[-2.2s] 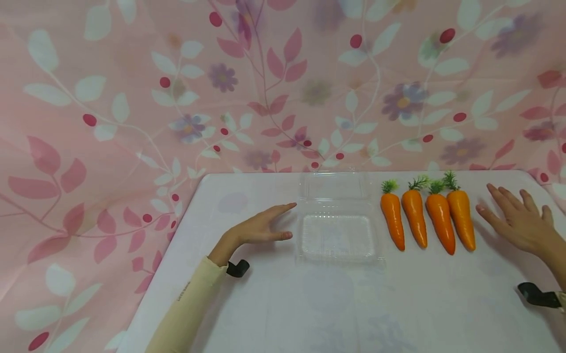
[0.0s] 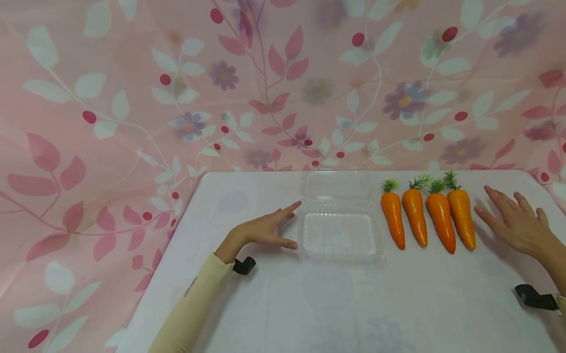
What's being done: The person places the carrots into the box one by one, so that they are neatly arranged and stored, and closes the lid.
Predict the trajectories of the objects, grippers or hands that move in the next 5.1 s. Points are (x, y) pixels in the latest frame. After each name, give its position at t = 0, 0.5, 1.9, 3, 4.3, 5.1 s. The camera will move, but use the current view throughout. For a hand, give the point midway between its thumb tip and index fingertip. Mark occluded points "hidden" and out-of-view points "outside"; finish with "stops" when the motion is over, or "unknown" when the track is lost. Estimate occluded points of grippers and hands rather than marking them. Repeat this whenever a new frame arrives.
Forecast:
orange toy carrot: (463, 216) (463, 216) (462, 216) (468, 216) (472, 201) (448, 203)
right hand: (486, 200) (481, 198) (471, 213) (476, 214) (480, 197) (451, 199)

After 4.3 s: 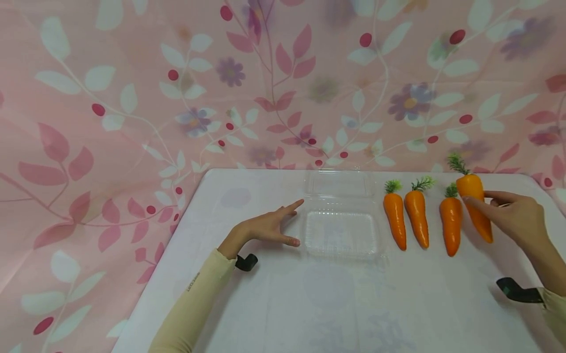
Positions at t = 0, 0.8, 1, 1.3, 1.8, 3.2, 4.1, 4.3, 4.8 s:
orange toy carrot: (475, 204) (451, 204) (443, 205) (435, 207) (418, 209) (375, 214) (355, 221) (352, 224) (344, 230)
right hand: (482, 200) (454, 201) (446, 201) (436, 203) (418, 204) (370, 213) (348, 218) (343, 221) (334, 230)

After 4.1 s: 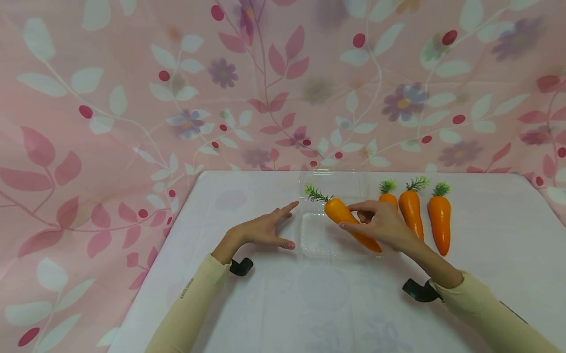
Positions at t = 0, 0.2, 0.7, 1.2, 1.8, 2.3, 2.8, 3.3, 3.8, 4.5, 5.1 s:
orange toy carrot: (350, 223) (347, 225) (339, 231) (337, 238) (336, 243) stops
right hand: (343, 220) (338, 222) (329, 231) (326, 241) (325, 245) (327, 246) (328, 243) (326, 248) (329, 246) (343, 231) (362, 220)

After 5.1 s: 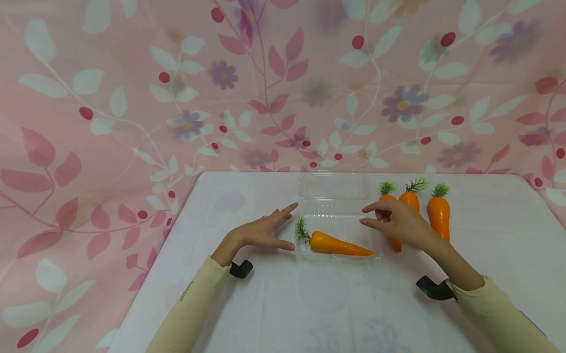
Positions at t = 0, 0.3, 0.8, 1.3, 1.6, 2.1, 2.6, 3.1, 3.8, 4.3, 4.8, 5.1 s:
right hand: (362, 221) (376, 217) (400, 211) (415, 214) (422, 215) (433, 213) (441, 211) (446, 211) (446, 215) (444, 218) (444, 216) (449, 216)

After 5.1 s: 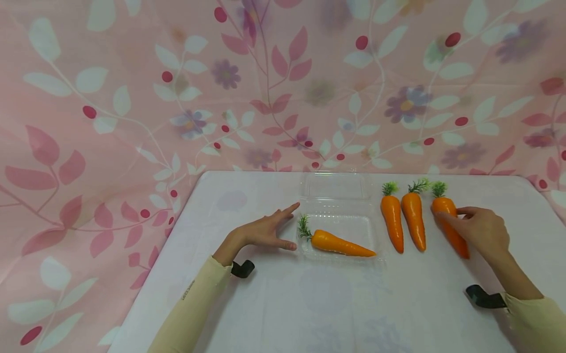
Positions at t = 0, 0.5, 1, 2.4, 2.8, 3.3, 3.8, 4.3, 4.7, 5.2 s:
orange toy carrot: (450, 225) (457, 220) (456, 213) (429, 207) (418, 207) (403, 208) (389, 208) (376, 208) (367, 210) (355, 214)
right hand: (452, 217) (458, 213) (457, 205) (429, 198) (419, 199) (401, 200) (382, 202) (370, 202) (359, 204) (347, 209)

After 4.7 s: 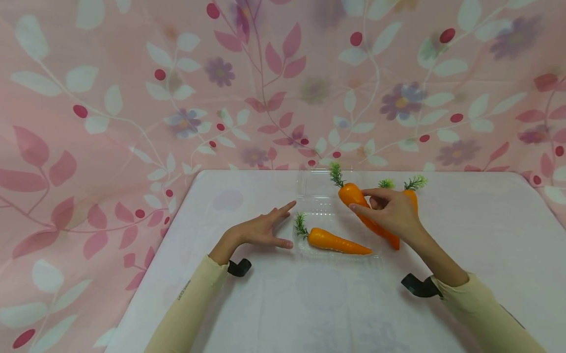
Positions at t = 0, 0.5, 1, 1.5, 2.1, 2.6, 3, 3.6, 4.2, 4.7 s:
orange toy carrot: (363, 208) (350, 212) (344, 220) (341, 224) (340, 228) stops
right hand: (355, 202) (343, 207) (334, 218) (331, 222) (328, 228) (327, 230) (328, 231) (333, 228) (348, 218) (363, 214)

